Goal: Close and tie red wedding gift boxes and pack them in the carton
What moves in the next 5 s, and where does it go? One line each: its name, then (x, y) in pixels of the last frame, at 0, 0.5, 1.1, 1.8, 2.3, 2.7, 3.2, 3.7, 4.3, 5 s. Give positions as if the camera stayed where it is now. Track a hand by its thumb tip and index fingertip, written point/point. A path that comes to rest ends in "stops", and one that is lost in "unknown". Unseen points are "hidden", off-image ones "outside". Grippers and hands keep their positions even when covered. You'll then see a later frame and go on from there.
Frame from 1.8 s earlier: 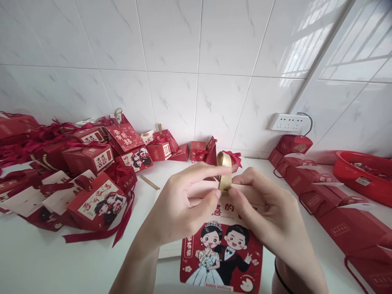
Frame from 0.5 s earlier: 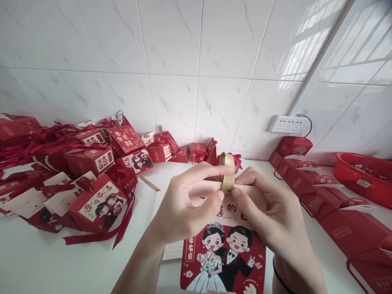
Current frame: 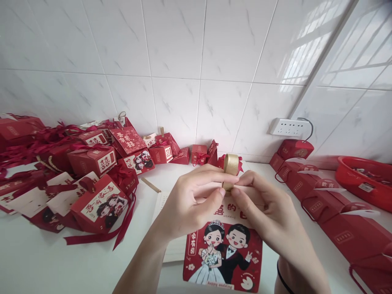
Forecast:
right hand: (233, 189)/(236, 198) (234, 186)/(236, 198) (237, 188)/(235, 198) (237, 189)/(240, 200) (237, 187)/(235, 197) (237, 189)/(242, 199) (237, 186)/(238, 197) (236, 188)/(240, 200) (237, 188)/(239, 198) (238, 190)/(243, 202)

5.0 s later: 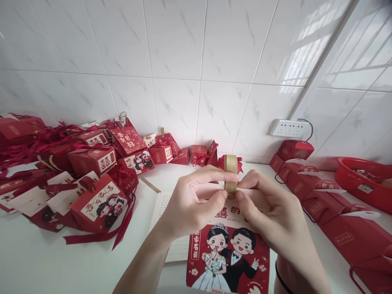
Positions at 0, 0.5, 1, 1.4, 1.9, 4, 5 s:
bride-and-groom gift box with gold loop handle: (228, 242) (236, 235) (209, 193) (80, 220) outside hidden hidden
left hand: (226, 191)/(240, 180) (225, 196)/(221, 152) (187, 171)/(190, 167) (46, 221)/(61, 215) unknown
right hand: (237, 190)/(242, 202) (246, 183)/(245, 192) (272, 161)/(260, 154) outside outside outside outside

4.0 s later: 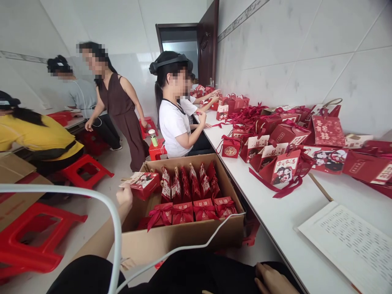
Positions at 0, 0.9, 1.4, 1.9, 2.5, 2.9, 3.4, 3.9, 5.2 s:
right hand: (259, 276)/(253, 279) (255, 273)/(250, 267) outside unknown

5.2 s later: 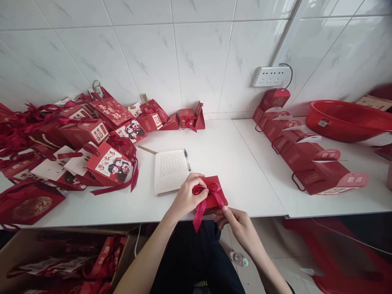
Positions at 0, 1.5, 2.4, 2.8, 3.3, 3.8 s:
left hand: (206, 189)/(207, 191) (195, 186)/(192, 193) (192, 185)/(191, 193) (194, 184)/(189, 196) (194, 183)/(191, 194) (207, 192)/(205, 196)
right hand: (221, 205)/(216, 219) (216, 183)/(222, 196) (221, 183)/(225, 195) (201, 211)/(194, 202) (197, 226)/(193, 228) (212, 205)/(222, 173)

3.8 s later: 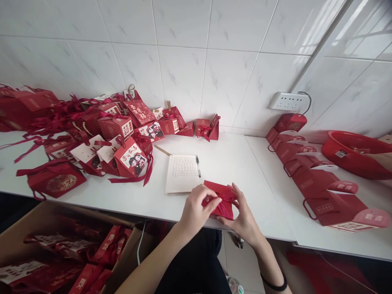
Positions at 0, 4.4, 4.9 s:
small red gift box with ribbon bow: (219, 200) outside hidden

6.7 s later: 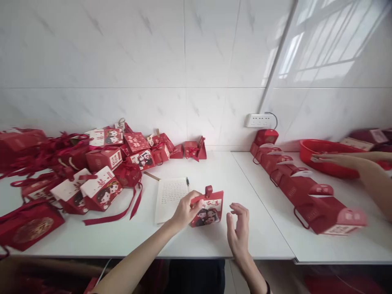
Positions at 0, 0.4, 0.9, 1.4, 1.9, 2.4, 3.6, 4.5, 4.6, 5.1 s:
couple-print gift box with red loop handle: (207, 210) (210, 210) (206, 205) (206, 199) (206, 200) stops
left hand: (200, 197)/(202, 199) (208, 198)/(207, 194) (207, 181)/(205, 182) (204, 181)/(208, 175) (206, 185)/(210, 175) (206, 185)/(211, 176) (207, 187)/(204, 177) stops
right hand: (229, 212)/(228, 207) (213, 196)/(216, 186) (210, 188)/(210, 183) (209, 184)/(209, 181) (212, 184)/(211, 183) stops

